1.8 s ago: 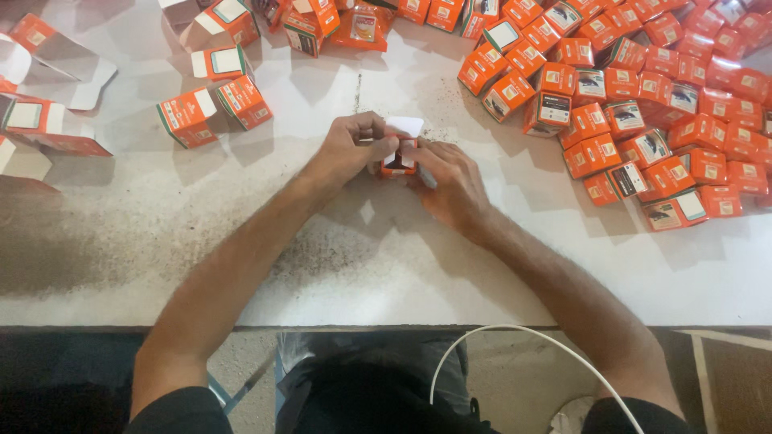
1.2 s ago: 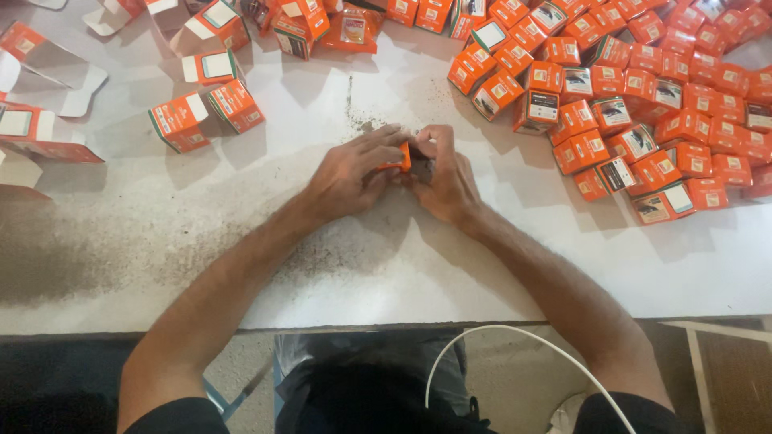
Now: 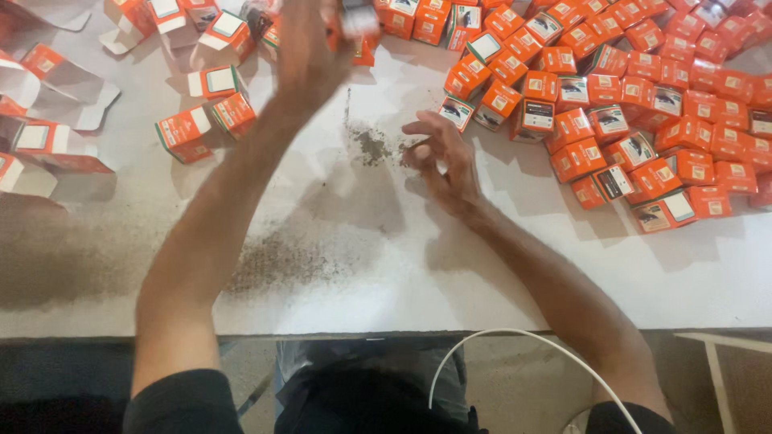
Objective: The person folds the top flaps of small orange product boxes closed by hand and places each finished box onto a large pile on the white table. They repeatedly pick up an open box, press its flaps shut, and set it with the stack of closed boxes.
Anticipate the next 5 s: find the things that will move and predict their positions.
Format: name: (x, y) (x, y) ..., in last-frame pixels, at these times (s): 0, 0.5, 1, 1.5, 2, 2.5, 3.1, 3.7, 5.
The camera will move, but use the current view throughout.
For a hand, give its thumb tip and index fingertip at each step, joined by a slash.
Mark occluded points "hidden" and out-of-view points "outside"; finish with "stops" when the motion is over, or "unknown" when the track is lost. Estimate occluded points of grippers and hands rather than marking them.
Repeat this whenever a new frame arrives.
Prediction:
small orange product box: (358, 20) (385, 165) (383, 168) (386, 167) (381, 165) (376, 163) (382, 169) (385, 169) (444, 97)
small orange product box: (288, 43) (288, 43) (288, 43) (288, 43) (288, 43) (288, 43) (288, 43) (288, 43) (385, 159)
orange plastic parts packet: (364, 49) (360, 26) (328, 103) (388, 171) (379, 169) (378, 169) hidden hidden hidden
left hand: (351, 26)/outside (381, 44)/(364, 6) (340, 130)/(329, 95) (393, 202)/(384, 164) (377, 171)/(352, 132) (369, 171)/(378, 155) (378, 184)/(379, 162) (385, 196)/(387, 174) (311, 66)/(309, 40)
right hand: (418, 146)/(421, 114) (385, 187)/(387, 150) (385, 196)/(387, 159) (395, 193)/(396, 158) (388, 192)/(394, 153) (396, 195)/(380, 159) (395, 196)/(390, 153) (386, 188)/(392, 140) (387, 183)/(391, 141)

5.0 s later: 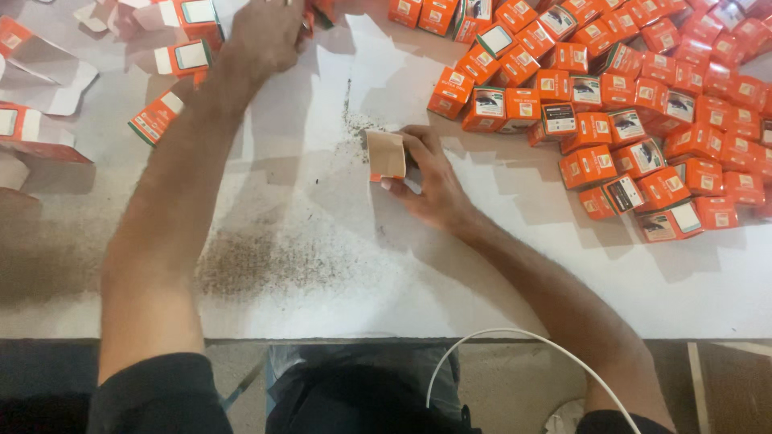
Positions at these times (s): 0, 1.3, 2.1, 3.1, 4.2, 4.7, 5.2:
small orange product box: (485, 110) (485, 110) (485, 110) (485, 110) (494, 112) (496, 87) (498, 83)
small orange product box: (451, 92) (451, 92) (451, 92) (451, 92) (456, 76) (448, 55) (434, 59)
small orange product box: (387, 158) (383, 155) (376, 156) (383, 160) (408, 121) (432, 110) (459, 97)
small orange product box: (220, 108) (220, 108) (220, 108) (220, 108) hidden (325, 92) (393, 144)
orange plastic parts packet: (309, 22) (385, 161) hidden hidden hidden hidden hidden
orange plastic parts packet: hidden (333, 14) (333, 14) (333, 14) (333, 14) (333, 14) (356, 7)
left hand: (309, 51)/(307, 23) (374, 158)/(359, 120) (370, 152)/(374, 144) (364, 187)/(370, 163) (203, 57)/outside (319, 119)/(310, 79) (373, 25)/outside
right hand: (387, 181)/(392, 137) (385, 189)/(402, 136) (386, 186)/(383, 151) (393, 180)/(382, 138) (400, 139)/(418, 99) (397, 144)/(428, 81) (390, 162)/(397, 119)

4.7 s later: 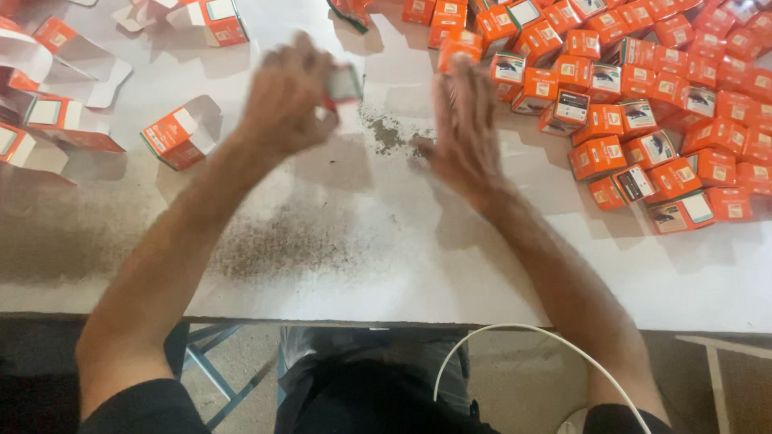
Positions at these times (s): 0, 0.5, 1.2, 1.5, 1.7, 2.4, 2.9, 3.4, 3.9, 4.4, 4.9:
small orange product box: (460, 51) (444, 54) stops
small orange product box: (444, 103) (470, 91) (470, 91) (470, 91) (470, 91) (470, 91) (470, 91) (470, 91) (468, 74) stops
small orange product box: (341, 86) (404, 135) (407, 167) (397, 156) (392, 157) (387, 155) (391, 162) (396, 160) (446, 103) stops
small orange product box: (176, 136) (176, 136) (176, 136) (176, 136) (176, 136) (176, 136) (176, 136) (176, 136) (167, 131) (410, 116) (402, 125)
orange plastic parts packet: (350, 13) (371, 7) (384, 172) (386, 157) (393, 164) (382, 160) hidden hidden hidden hidden hidden
left hand: (334, 114)/(327, 75) (387, 24)/(372, 1) (385, 173)/(371, 173) (393, 183)/(392, 159) (394, 166)/(393, 160) (370, 147)/(385, 141) (381, 171)/(393, 147) (386, 171)/(384, 163) (245, 151)/(206, 101) (380, 56)/(381, 43) (363, 23)/(345, 17)
right hand: (410, 138)/(440, 75) (402, 154)/(410, 113) (396, 188)/(403, 147) (397, 187)/(399, 146) (391, 188)/(394, 147) (396, 186)/(391, 149) (395, 181)/(410, 149) (395, 181)/(417, 146) (421, 133)/(458, 82) (399, 152)/(421, 112) (392, 170)/(404, 128)

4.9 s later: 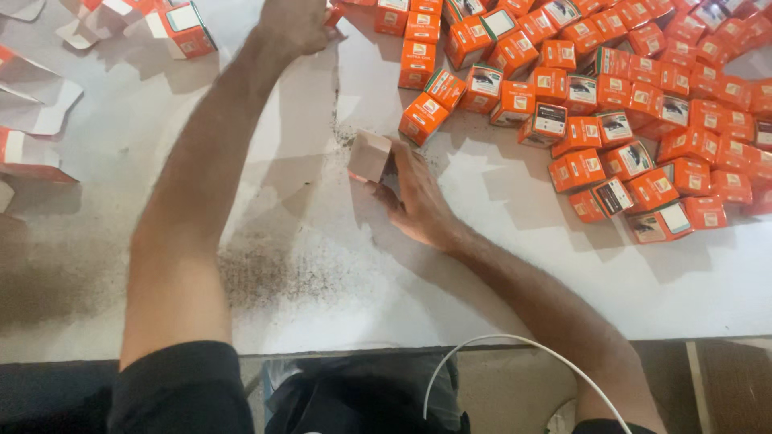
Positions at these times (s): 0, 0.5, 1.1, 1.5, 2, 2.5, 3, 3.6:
small orange product box: (372, 159) (375, 185) (363, 162) (370, 175) (377, 178) (355, 170) (350, 170) (346, 172)
orange plastic parts packet: (332, 14) (360, 188) (363, 172) (357, 156) (371, 169) (358, 180) (349, 178) hidden
left hand: (334, 31)/(314, 25) (350, 194)/(364, 181) (377, 196)/(367, 173) (361, 171)/(354, 133) (367, 175)/(356, 170) (363, 182)/(364, 164) (348, 179)/(338, 158) (345, 172)/(349, 167)
right hand: (370, 185)/(380, 143) (374, 199)/(366, 161) (385, 197)/(371, 155) (375, 192)/(375, 156) (380, 197)/(375, 154) (375, 203)/(371, 160) (372, 204)/(376, 154) (373, 204)/(358, 166)

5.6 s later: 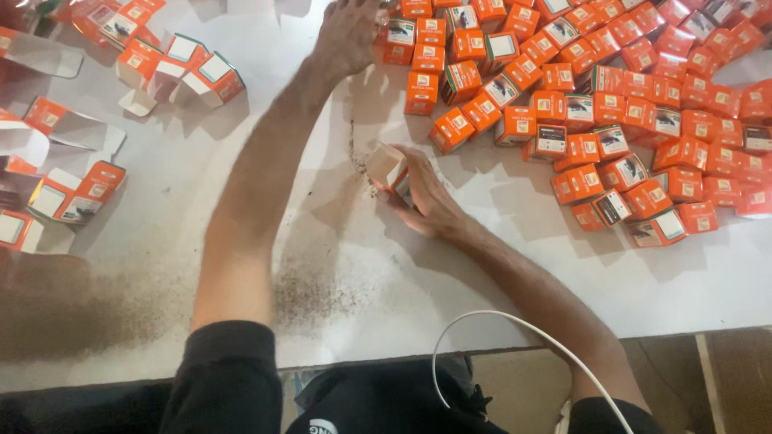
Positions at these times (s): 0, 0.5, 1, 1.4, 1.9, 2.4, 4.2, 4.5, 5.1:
small orange product box: (388, 169) (385, 184) (378, 198) (369, 195) (366, 196) (370, 205) (421, 125) stops
small orange product box: (214, 80) (214, 80) (214, 80) (214, 80) (214, 80) (214, 80) (374, 184) (382, 176) (386, 189)
orange plastic parts packet: hidden (342, 84) (373, 199) (368, 200) hidden hidden hidden hidden hidden
right hand: (383, 194)/(397, 144) (384, 207)/(390, 170) (381, 224)/(376, 186) (384, 223)/(382, 179) (383, 217)/(374, 189) (389, 219)/(391, 185) (391, 199)/(390, 169) (386, 197)/(387, 152) (390, 211)/(382, 174)

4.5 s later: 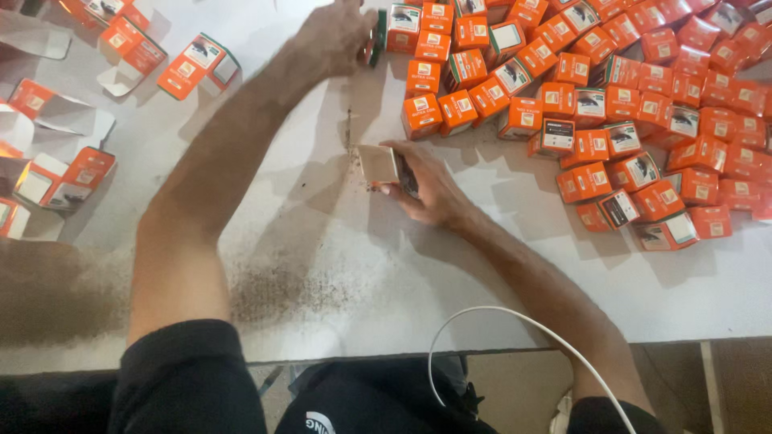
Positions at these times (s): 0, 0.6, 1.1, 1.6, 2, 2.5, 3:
right hand: (383, 190)/(385, 143) (388, 204)/(380, 165) (386, 206)/(379, 161) (389, 198)/(377, 166) (385, 198)/(375, 164) (383, 197)/(397, 169) (381, 191)/(389, 158)

